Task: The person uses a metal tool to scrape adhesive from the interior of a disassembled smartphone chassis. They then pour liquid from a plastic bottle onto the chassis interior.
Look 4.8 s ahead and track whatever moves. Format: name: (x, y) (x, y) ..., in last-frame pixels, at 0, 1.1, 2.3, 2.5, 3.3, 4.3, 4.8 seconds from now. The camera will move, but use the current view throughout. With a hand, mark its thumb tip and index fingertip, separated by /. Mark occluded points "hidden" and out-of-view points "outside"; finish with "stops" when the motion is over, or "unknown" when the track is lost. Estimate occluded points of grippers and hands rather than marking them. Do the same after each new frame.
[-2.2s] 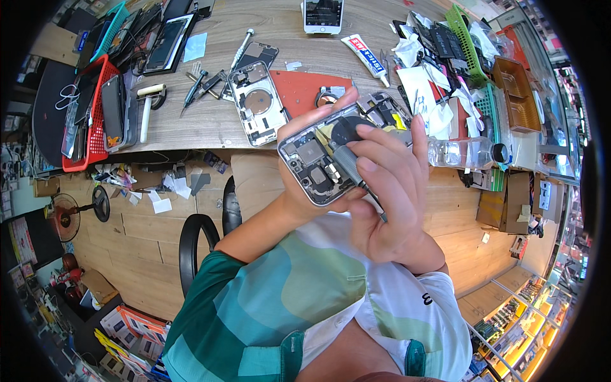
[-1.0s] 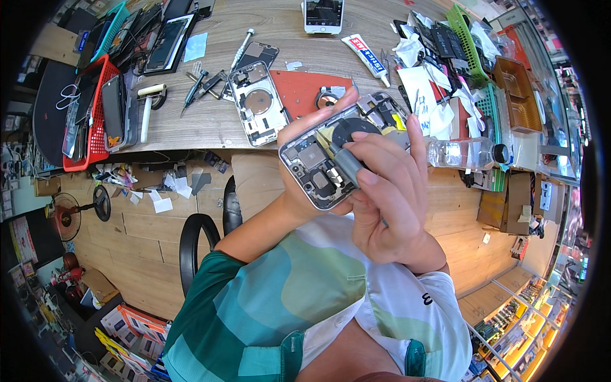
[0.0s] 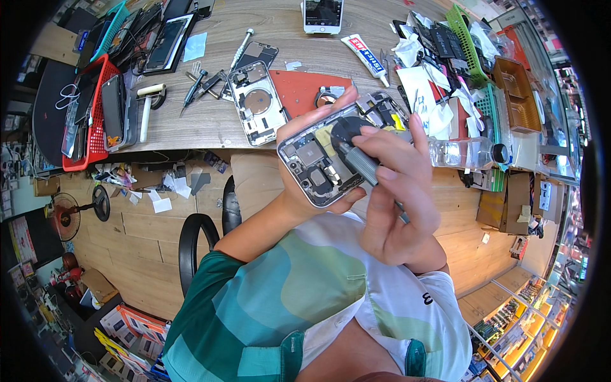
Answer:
smartphone chassis with black circular pad: (342, 148) (343, 161) (346, 167) (349, 169) (346, 166) (342, 163) (340, 166)
metal scraping tool with gray handle: (370, 174) (315, 119) stops
left hand: (369, 204)/(322, 113) (354, 208)/(333, 112) (349, 223)/(333, 130) (347, 220)/(332, 130) (332, 207)/(329, 119) (318, 210)/(332, 106) (316, 213)/(329, 107)
right hand: (365, 184)/(369, 173) (365, 171)/(337, 144) (368, 159)/(364, 145) (362, 165)/(356, 151) (382, 158)/(378, 139) (409, 151)/(413, 142) (411, 146)/(395, 126)

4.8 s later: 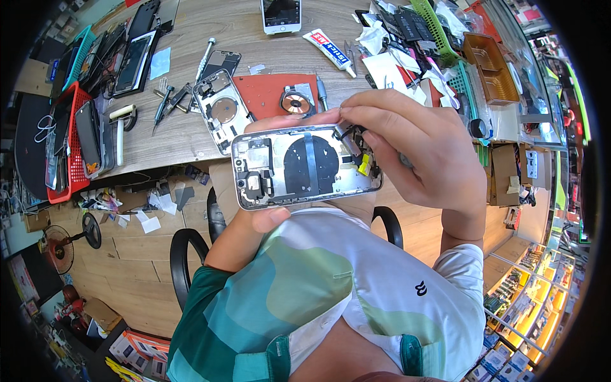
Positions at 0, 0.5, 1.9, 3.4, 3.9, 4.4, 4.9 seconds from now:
smartphone chassis with black circular pad: (307, 165) (304, 165) (327, 149) stops
clear plastic bottle with black cap: (475, 129) (475, 129) (460, 130) (423, 136) (427, 139) stops
left hand: (288, 215)/(291, 106) (283, 217)/(292, 105) (289, 122)/(356, 128) (283, 119)/(351, 130) stops
right hand: (380, 133)/(359, 116) (358, 169)/(351, 138) (434, 156)/(460, 105) (469, 132)/(421, 86) (475, 131)/(425, 88) stops

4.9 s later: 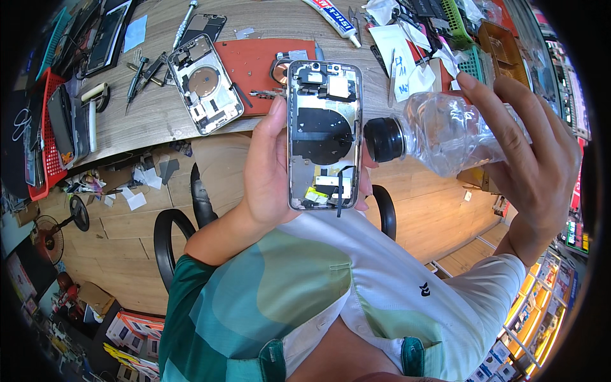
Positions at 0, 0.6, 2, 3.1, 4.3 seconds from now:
clear plastic bottle with black cap: (450, 133) (448, 123) (428, 106) (413, 153) (430, 150)
left hand: (273, 94)/(358, 110) (269, 97)/(361, 107) (272, 95)/(364, 114) (273, 95)/(348, 104) (256, 94)/(348, 93)
right hand: (500, 133)/(463, 76) (501, 127)/(462, 71) (478, 110)/(434, 47) (457, 150)/(418, 88) (477, 145)/(442, 89)

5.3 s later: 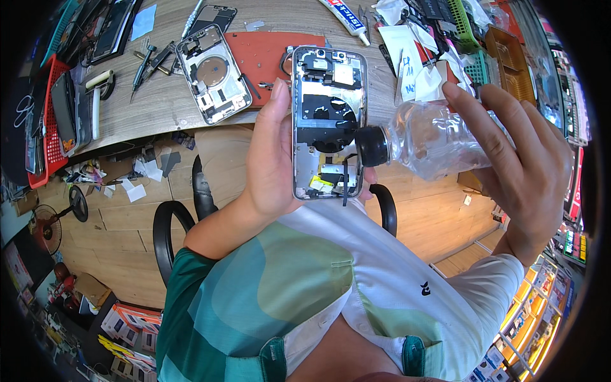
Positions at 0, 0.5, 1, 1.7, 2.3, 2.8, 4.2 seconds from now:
clear plastic bottle with black cap: (437, 139) (441, 124) (438, 127) (425, 108) (414, 87) hidden hidden
left hand: (270, 84)/(361, 88) (270, 80)/(362, 94) (265, 82)/(361, 87) (273, 84)/(370, 101) (270, 85)/(372, 113) stops
right hand: (481, 145)/(451, 84) (484, 139)/(455, 75) (476, 141)/(444, 74) (465, 128)/(429, 52) (463, 112)/(420, 30) unknown

